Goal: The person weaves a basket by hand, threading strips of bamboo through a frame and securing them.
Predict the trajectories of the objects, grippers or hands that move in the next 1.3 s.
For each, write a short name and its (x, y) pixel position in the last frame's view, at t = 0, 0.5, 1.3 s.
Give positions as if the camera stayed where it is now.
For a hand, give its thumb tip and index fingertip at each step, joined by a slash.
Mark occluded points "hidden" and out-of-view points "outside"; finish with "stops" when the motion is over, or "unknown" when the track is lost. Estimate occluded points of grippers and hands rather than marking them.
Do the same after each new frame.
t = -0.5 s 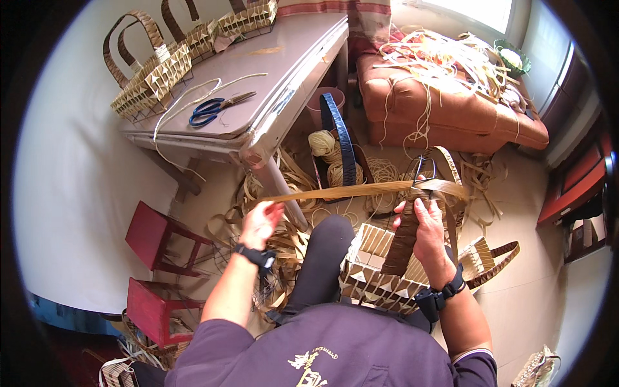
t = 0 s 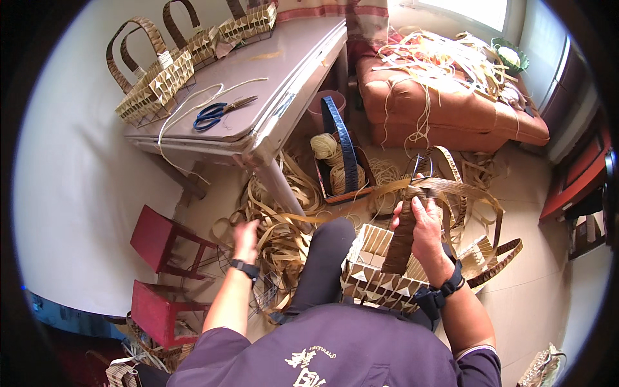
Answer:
long brown bamboo strip: (387, 187) (402, 184) (384, 183)
left hand: (260, 241)/(254, 230) (395, 190)/(394, 199) (362, 198)/(369, 188)

